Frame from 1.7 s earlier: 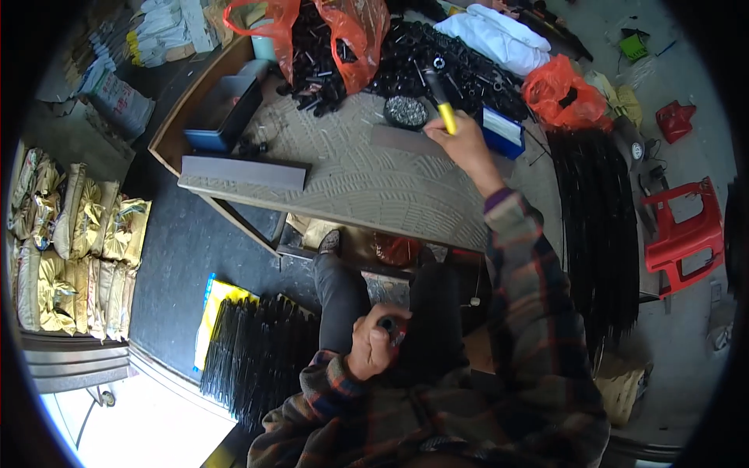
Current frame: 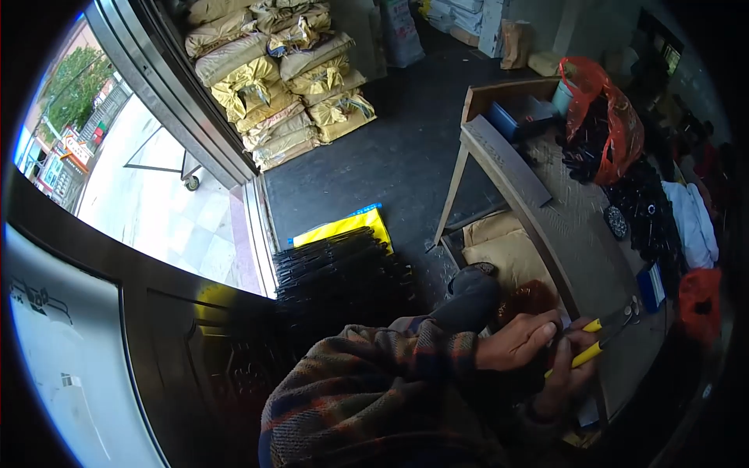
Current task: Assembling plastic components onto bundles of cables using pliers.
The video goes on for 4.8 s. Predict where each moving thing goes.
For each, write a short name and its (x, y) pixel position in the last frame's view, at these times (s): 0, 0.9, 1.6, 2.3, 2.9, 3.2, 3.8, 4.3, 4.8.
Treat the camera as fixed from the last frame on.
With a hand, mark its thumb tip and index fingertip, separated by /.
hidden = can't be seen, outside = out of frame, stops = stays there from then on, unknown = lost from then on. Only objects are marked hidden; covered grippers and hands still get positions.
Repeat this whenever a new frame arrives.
yellow-handled pliers: (604, 333) (584, 336) (547, 340) (560, 330) (557, 354) (565, 357) (608, 311) (620, 324) (620, 324)
black rib bundle with plastic hub: (552, 337) (528, 324) (511, 306) (511, 309) (515, 316) (525, 326) (303, 241) (390, 274) hidden
left hand: (552, 328)/(559, 331) (526, 317)/(534, 323) (503, 289)/(518, 305) (507, 304)/(518, 304) (513, 301)/(524, 322) (527, 321)/(530, 333) (193, 256)/(214, 181) (423, 288)/(427, 268) (494, 379)/(514, 374)
right hand: (559, 343)/(565, 337) (531, 332)/(542, 328) (551, 355)/(555, 345) (566, 346)/(577, 336) (547, 382)/(547, 368) (554, 384)/(555, 373) (606, 333)/(617, 317) (631, 398)/(640, 401) (636, 398)/(641, 399)

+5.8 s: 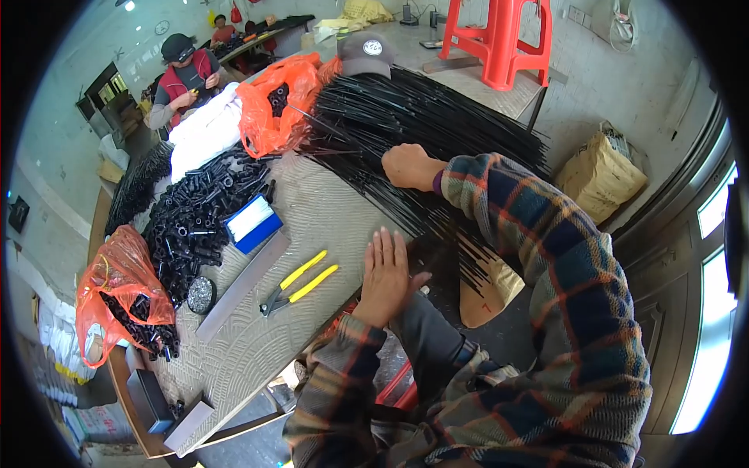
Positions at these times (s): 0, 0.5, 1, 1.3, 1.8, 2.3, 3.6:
bundle of black umbrella ribs: (404, 187) (401, 81) (349, 83) (268, 119) (224, 267) (244, 299) (268, 319)
left hand: (422, 277)/(401, 237) (439, 228)/(416, 192) (440, 353)/(443, 335) (410, 370)/(405, 352) (189, 223)/(215, 214) (204, 272)/(212, 238) (265, 305)/(265, 268)
right hand: (391, 172)/(397, 169) (363, 72)/(369, 78) (411, 114)/(406, 116) (264, 147)/(275, 154) (284, 331)/(273, 316) (302, 350)/(284, 342) (278, 230)/(283, 221)

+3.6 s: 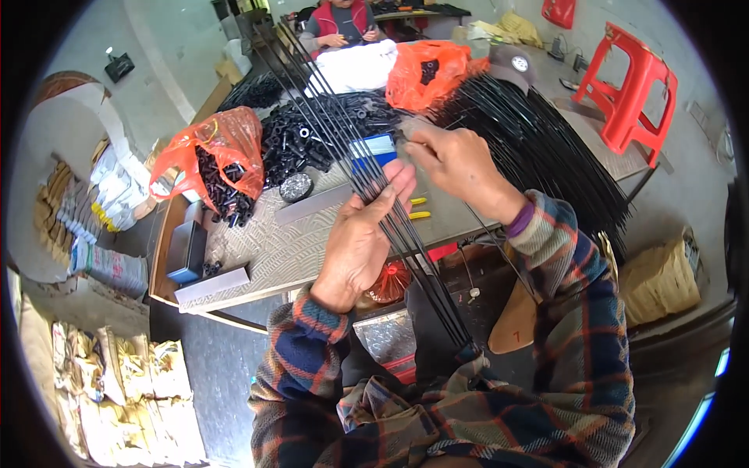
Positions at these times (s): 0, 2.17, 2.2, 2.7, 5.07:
bundle of black umbrella ribs: (380, 201) (342, 252) (333, 253) (337, 251) (352, 237)
left hand: (389, 186)/(399, 166) (309, 190)/(322, 173) (308, 188)/(321, 168) (355, 300)/(345, 240) (367, 271)/(358, 222)
right hand: (417, 149)/(422, 146) (367, 295)/(358, 294) (364, 293)/(356, 294) (359, 313)/(356, 307) (395, 126)/(390, 126)

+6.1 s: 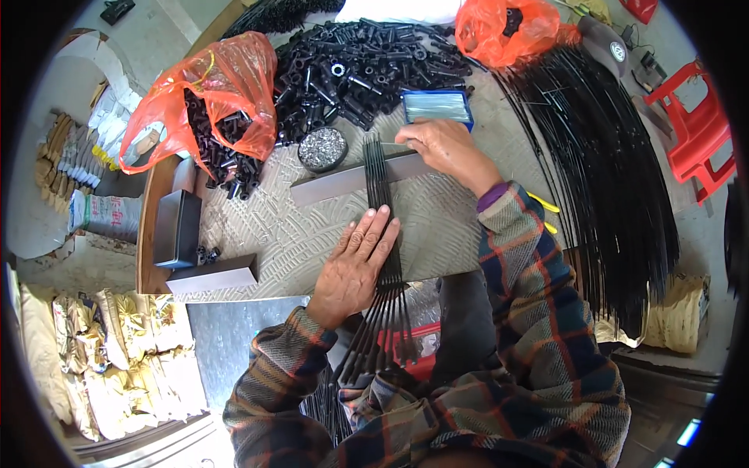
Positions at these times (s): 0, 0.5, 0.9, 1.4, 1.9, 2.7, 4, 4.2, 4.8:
left hand: (377, 266)/(395, 221) (403, 300)/(396, 236) (405, 302)/(395, 237) (408, 300)/(399, 238) (405, 299)/(394, 240) (400, 293)/(391, 235) (405, 305)/(398, 237) (405, 305)/(397, 239) (398, 293)/(395, 232)
right hand: (412, 141)/(405, 140) (418, 143)/(408, 141) (417, 143)/(409, 143) (416, 143)/(410, 143) (416, 146)/(406, 144) (405, 145)/(396, 146) (396, 144)/(391, 141) (396, 142)/(391, 135) (434, 99)/(436, 97)

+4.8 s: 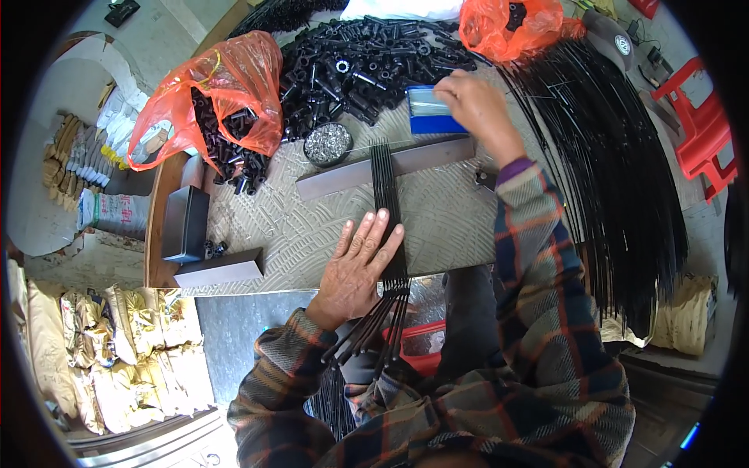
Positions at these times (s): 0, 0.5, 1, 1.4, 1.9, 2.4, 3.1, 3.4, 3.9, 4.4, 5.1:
bundle of black umbrella ribs: (392, 248) (379, 259) (393, 252) (394, 261) (391, 251) (389, 250) (388, 247) (390, 254) stops
left hand: (402, 288)/(399, 227) (410, 299)/(400, 240) (408, 315)/(398, 242) (414, 309)/(394, 243) (412, 313)/(396, 241) (414, 311)/(397, 239) stops
right hand: (437, 94)/(439, 93) (452, 80)/(453, 77) unknown

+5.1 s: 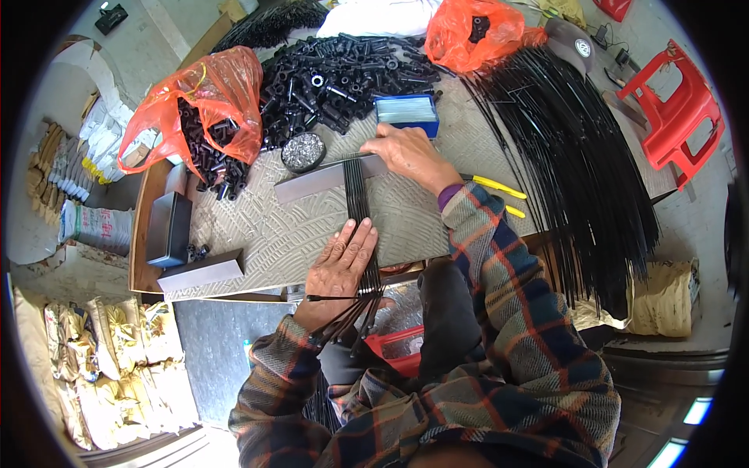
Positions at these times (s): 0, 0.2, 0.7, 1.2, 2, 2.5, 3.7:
bundle of black umbrella ribs: (365, 252) (366, 247) (365, 250) (367, 230) (361, 222) (357, 266) (352, 254)
left hand: (391, 302)/(373, 232) (392, 303)/(374, 231) (393, 298)/(375, 231) (373, 262)/(379, 222) (391, 283)/(377, 219) (368, 258)/(378, 220) (387, 278)/(378, 235)
right hand: (381, 149)/(368, 149) (379, 147)/(368, 147) (371, 148)/(371, 142) (412, 102)/(409, 99) (471, 196)/(463, 179) (431, 253)/(400, 250) (418, 249)/(414, 246)

